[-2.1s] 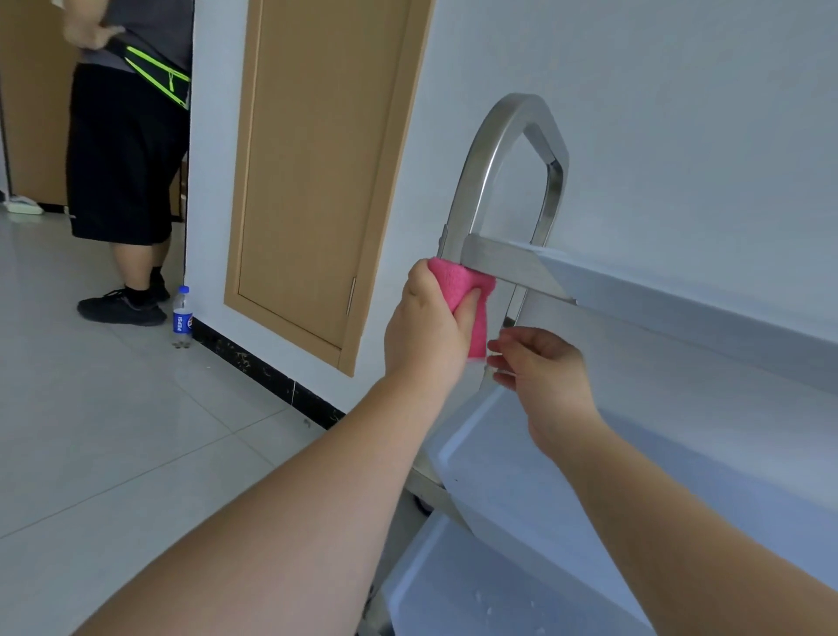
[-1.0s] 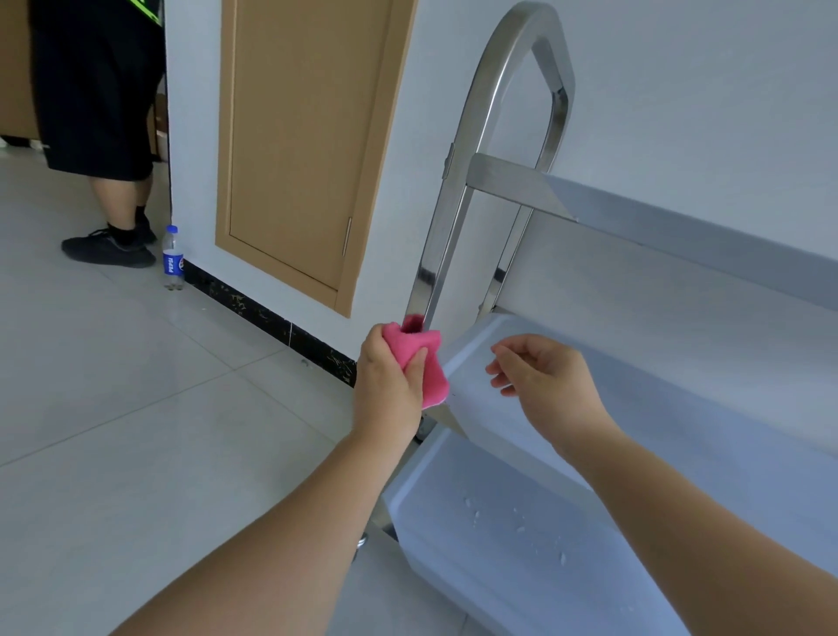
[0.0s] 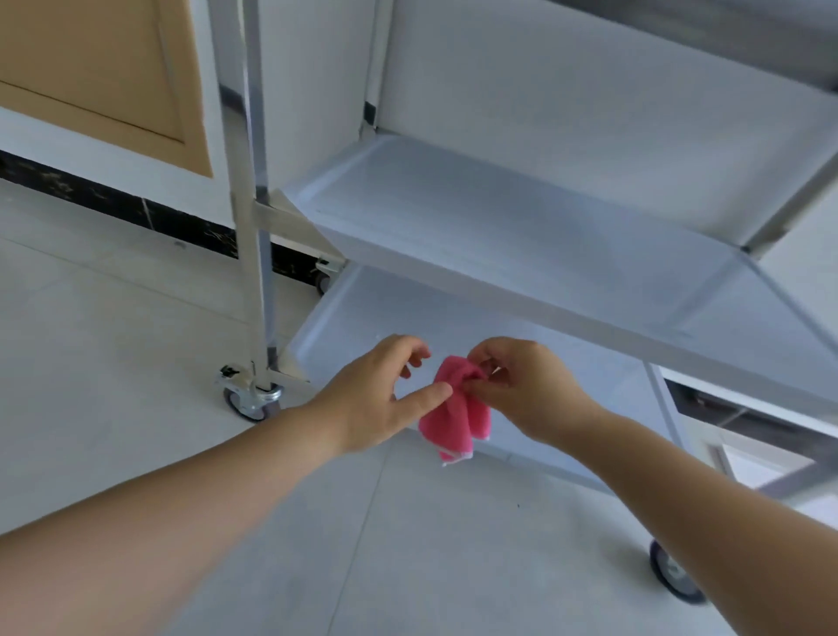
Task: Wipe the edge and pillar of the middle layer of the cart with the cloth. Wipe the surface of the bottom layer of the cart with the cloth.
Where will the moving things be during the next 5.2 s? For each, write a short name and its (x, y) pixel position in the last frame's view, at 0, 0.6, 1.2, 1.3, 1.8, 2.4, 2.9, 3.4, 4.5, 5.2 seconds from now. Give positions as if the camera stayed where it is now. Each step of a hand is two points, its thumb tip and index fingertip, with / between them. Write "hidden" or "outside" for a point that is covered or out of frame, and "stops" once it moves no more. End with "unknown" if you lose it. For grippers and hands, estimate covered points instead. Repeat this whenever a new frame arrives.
pink cloth: (456, 409) (589, 477) (646, 482) (635, 481) (636, 471) (622, 467) (628, 435) (627, 375) (568, 438) (540, 400)
left hand: (449, 388)/(433, 354) (547, 422)/(555, 417) (602, 436)/(598, 420) (597, 448)/(591, 430) (555, 448)/(553, 428) (554, 448)/(555, 428) (547, 453)/(545, 443) (516, 452)/(512, 431) (514, 456)/(521, 427) (460, 423)/(454, 402)
right hand: (464, 383)/(463, 377) (663, 461)/(628, 450) (692, 470)/(661, 463) (671, 469)/(632, 449) (643, 502)/(618, 462) (631, 479)/(611, 444) (623, 433)/(611, 403) (617, 371)/(610, 352) (558, 437)/(549, 404) (536, 403)/(522, 376)

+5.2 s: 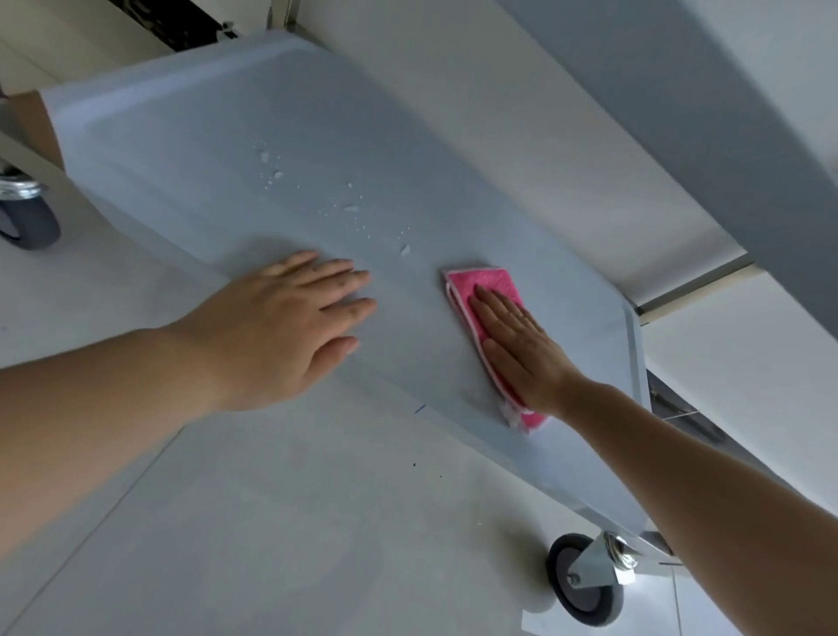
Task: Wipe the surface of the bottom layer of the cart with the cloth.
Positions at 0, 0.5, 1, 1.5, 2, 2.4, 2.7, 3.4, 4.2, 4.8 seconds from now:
pink cloth: (492, 336) (543, 263) (506, 264) (380, 338) (364, 302) (426, 225) (456, 208) (424, 183) (258, 238) (336, 143)
left hand: (353, 333)/(359, 299) (286, 317)/(309, 273) (231, 335)/(277, 285) (229, 339)/(281, 286) (160, 305)/(218, 242) (140, 284)/(197, 221) (132, 283)/(197, 221) (126, 279)/(193, 212) (100, 257)/(145, 164) (14, 250)/(86, 169)
right hand: (486, 338)/(478, 294) (517, 278)/(523, 245) (485, 260)/(488, 237) (362, 345)/(357, 284) (351, 300)/(337, 248) (410, 221)/(406, 188) (444, 224)/(444, 192) (399, 195)/(401, 159) (227, 225)/(223, 172) (306, 144)/(310, 103)

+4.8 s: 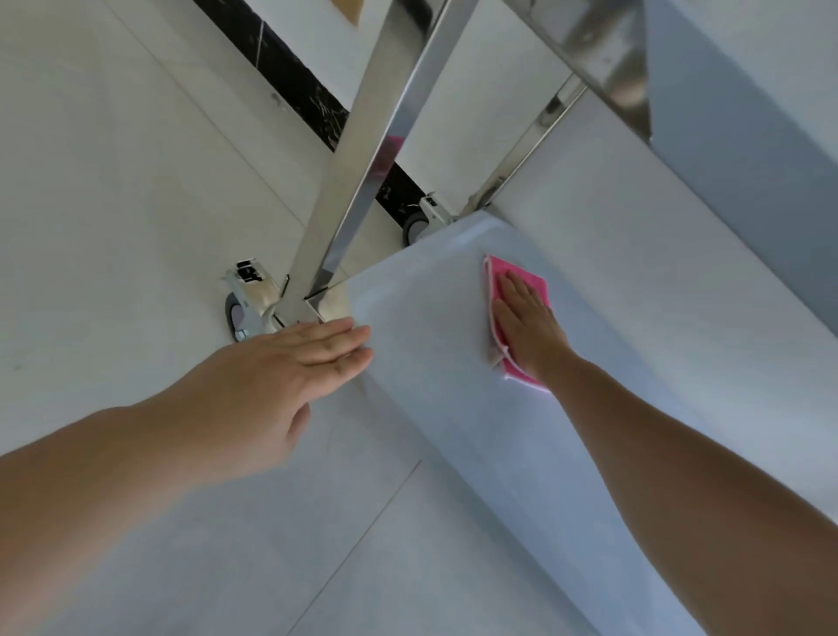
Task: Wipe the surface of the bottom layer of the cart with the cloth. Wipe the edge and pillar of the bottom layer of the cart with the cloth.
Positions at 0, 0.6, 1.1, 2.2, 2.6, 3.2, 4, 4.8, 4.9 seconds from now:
pink cloth: (519, 317) (510, 252) (456, 272) (302, 429) (284, 420) (303, 294) (370, 386) outside outside
left hand: (291, 407)/(364, 353) (304, 400)/(375, 344) (311, 393)/(377, 327) (307, 450)/(291, 304) (230, 380)/(257, 352) (324, 285)/(298, 274) (420, 386)/(347, 388) outside outside
right hand: (494, 315)/(501, 279) (485, 262)/(493, 227) (429, 282)/(430, 235) (292, 357)/(249, 347) (318, 420)/(302, 366) (369, 373)/(378, 342) outside outside outside

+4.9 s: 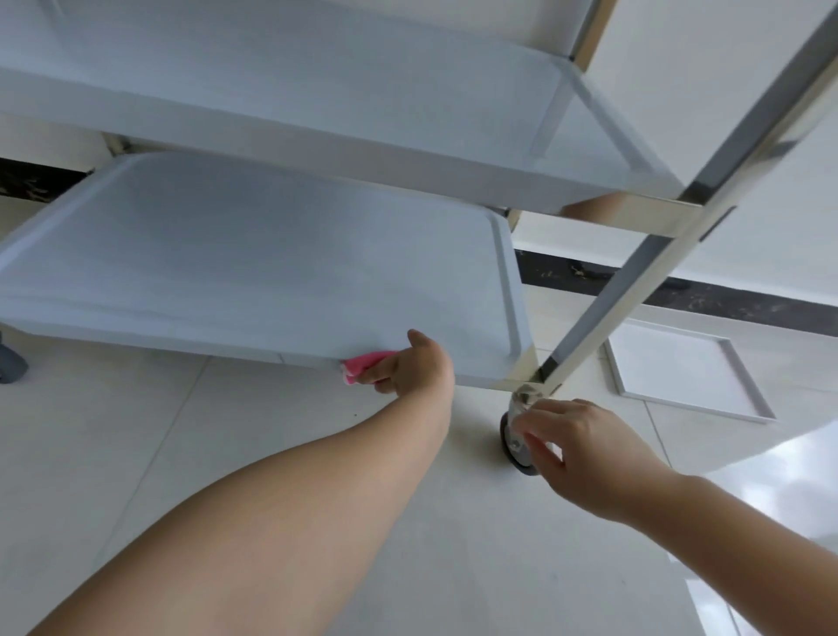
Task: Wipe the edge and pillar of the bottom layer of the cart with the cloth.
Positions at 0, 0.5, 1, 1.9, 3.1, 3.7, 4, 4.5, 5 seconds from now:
pink cloth: (368, 366) (514, 377) (525, 394) (595, 368) (519, 329) (24, 325) outside outside outside
left hand: (404, 333)/(357, 384) (478, 355)/(480, 378) (505, 390)/(504, 380) (616, 347)/(592, 330) (554, 307)/(519, 271) (46, 316)/outside outside outside outside
right hand: (531, 436)/(518, 440) (618, 441)/(595, 433) (548, 394)/(542, 387) (654, 418)/(630, 397) (533, 386)/(541, 335) (88, 318)/(75, 305) outside outside outside

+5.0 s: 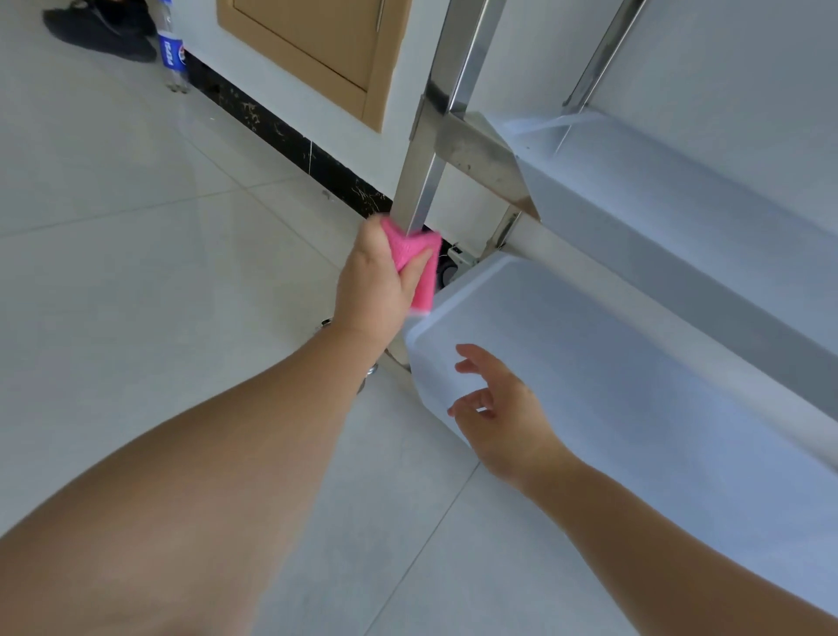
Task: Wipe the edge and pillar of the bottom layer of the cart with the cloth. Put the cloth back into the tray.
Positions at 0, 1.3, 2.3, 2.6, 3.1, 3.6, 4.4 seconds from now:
pink cloth: (415, 260) outside hidden hidden hidden hidden outside
left hand: (430, 249)/(391, 222) outside unknown
right hand: (462, 399)/(452, 343) outside unknown

